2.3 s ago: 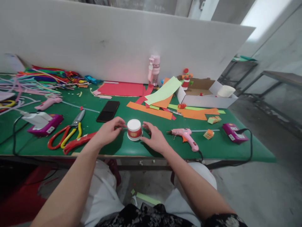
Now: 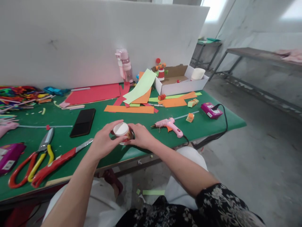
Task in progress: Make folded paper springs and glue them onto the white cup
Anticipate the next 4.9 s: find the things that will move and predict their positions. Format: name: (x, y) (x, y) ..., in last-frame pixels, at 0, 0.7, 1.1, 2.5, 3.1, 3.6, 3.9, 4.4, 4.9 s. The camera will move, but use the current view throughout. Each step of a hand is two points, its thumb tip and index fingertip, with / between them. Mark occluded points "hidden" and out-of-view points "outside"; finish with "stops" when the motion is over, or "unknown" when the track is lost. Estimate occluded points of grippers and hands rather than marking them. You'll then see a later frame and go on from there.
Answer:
left hand: (127, 134)/(123, 121) (122, 136)/(122, 122) (126, 136)/(122, 122) (127, 136)/(122, 122) (125, 142)/(121, 130) (123, 144)/(122, 129) (124, 143)/(123, 127) (125, 144)/(123, 128) (126, 143)/(122, 132)
right hand: (123, 144)/(124, 128) (124, 146)/(125, 121) (123, 144)/(125, 130) (125, 146)/(126, 132) (133, 141)/(132, 133) (131, 143)/(127, 129) (132, 142)/(126, 127) (131, 142)/(126, 128) (127, 146)/(126, 131)

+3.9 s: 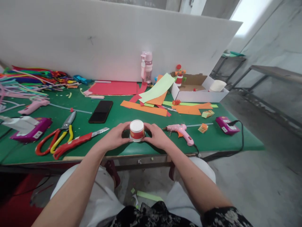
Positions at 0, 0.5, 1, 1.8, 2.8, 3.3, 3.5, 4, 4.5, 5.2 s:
orange and green paper spring: (203, 128) (203, 128) (203, 128) (203, 128) (204, 129) (205, 129) (209, 122) (159, 132) (152, 132) (148, 131)
left hand: (135, 139)/(135, 124) (136, 140)/(135, 125) (137, 139)/(133, 128) (141, 134)/(138, 116) unknown
right hand: (141, 140)/(138, 125) (140, 140)/(138, 125) (136, 143)/(138, 128) (134, 143)/(137, 126) (201, 112)/(196, 115) (201, 131)/(206, 127) (207, 123)/(207, 121) (162, 132)/(159, 127) (146, 134)/(148, 129) (143, 133)/(145, 128)

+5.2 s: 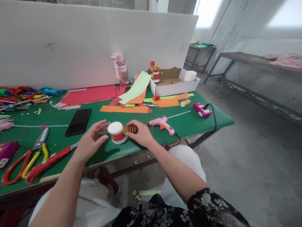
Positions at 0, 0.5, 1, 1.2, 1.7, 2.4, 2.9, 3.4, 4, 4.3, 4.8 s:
orange and green paper spring: (130, 129) (129, 126) (128, 126) (132, 124) (156, 116) (164, 117) (138, 139) (104, 141) (81, 133) (84, 135) (86, 136)
pink hot glue gun: (162, 122) (162, 122) (162, 122) (162, 122) (162, 122) (162, 122) (162, 122) (162, 122) (158, 112) (140, 113) (118, 125)
left hand: (109, 132)/(107, 120) (120, 133)/(116, 122) (120, 133)/(117, 120) (119, 133)/(116, 119) (101, 125)/(99, 115) (128, 141)/(131, 140) (141, 149)/(136, 133) (110, 142)/(107, 134) (81, 133)/(86, 128) (83, 136)/(89, 127) (89, 137)/(91, 129)
right hand: (125, 133)/(127, 127) (124, 131)/(125, 125) (123, 130)/(125, 124) (127, 128)/(129, 121) (155, 118)/(155, 113) (165, 118)/(164, 113) (141, 145)/(140, 135) (150, 134)/(152, 131) (160, 119)/(162, 120) (141, 116)/(143, 126) (118, 133)/(126, 140)

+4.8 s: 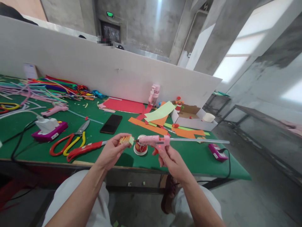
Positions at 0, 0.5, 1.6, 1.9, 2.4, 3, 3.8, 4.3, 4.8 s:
orange and green paper spring: (127, 140) (127, 140) (128, 141) (128, 140) (129, 141) (127, 135) (126, 132) (125, 131) (125, 134)
pink hot glue gun: (157, 141) (156, 141) (155, 143) (155, 142) (157, 142) (176, 139) (177, 146) stops
left hand: (131, 142)/(130, 136) (132, 143)/(131, 136) (133, 143)/(131, 136) (133, 144)/(132, 137) (134, 144)/(133, 137) (126, 135)/(128, 131) (130, 134)/(130, 130) (130, 133)/(129, 129) (130, 135)/(129, 131)
right hand: (158, 147)/(155, 155) (157, 146)/(156, 155) (156, 148)/(156, 156) (157, 148)/(156, 156) (158, 147)/(156, 154) (172, 142)/(175, 148) (135, 147)/(146, 133) (135, 151)/(148, 132) (136, 150)/(145, 132)

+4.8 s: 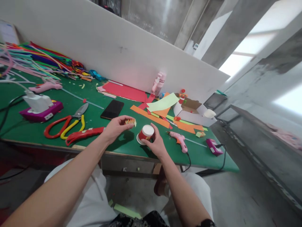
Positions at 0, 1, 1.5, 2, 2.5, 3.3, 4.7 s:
orange and green paper spring: (131, 122) (138, 126) (138, 126) (139, 127) (141, 128) (141, 127) (139, 128)
left hand: (136, 124)/(134, 120) (141, 130)/(141, 126) (141, 131)/(141, 126) (142, 132)/(143, 128) (144, 133)/(147, 127) (143, 130)/(143, 127) (133, 124)/(132, 115)

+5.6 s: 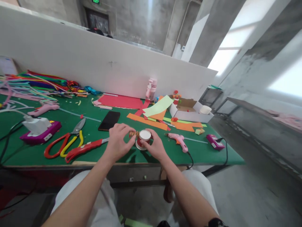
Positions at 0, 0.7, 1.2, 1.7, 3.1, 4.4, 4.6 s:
left hand: (134, 134)/(136, 133) (132, 130)/(133, 128) (135, 134)/(140, 132) (136, 135)/(140, 134) (113, 126)/(116, 122) unknown

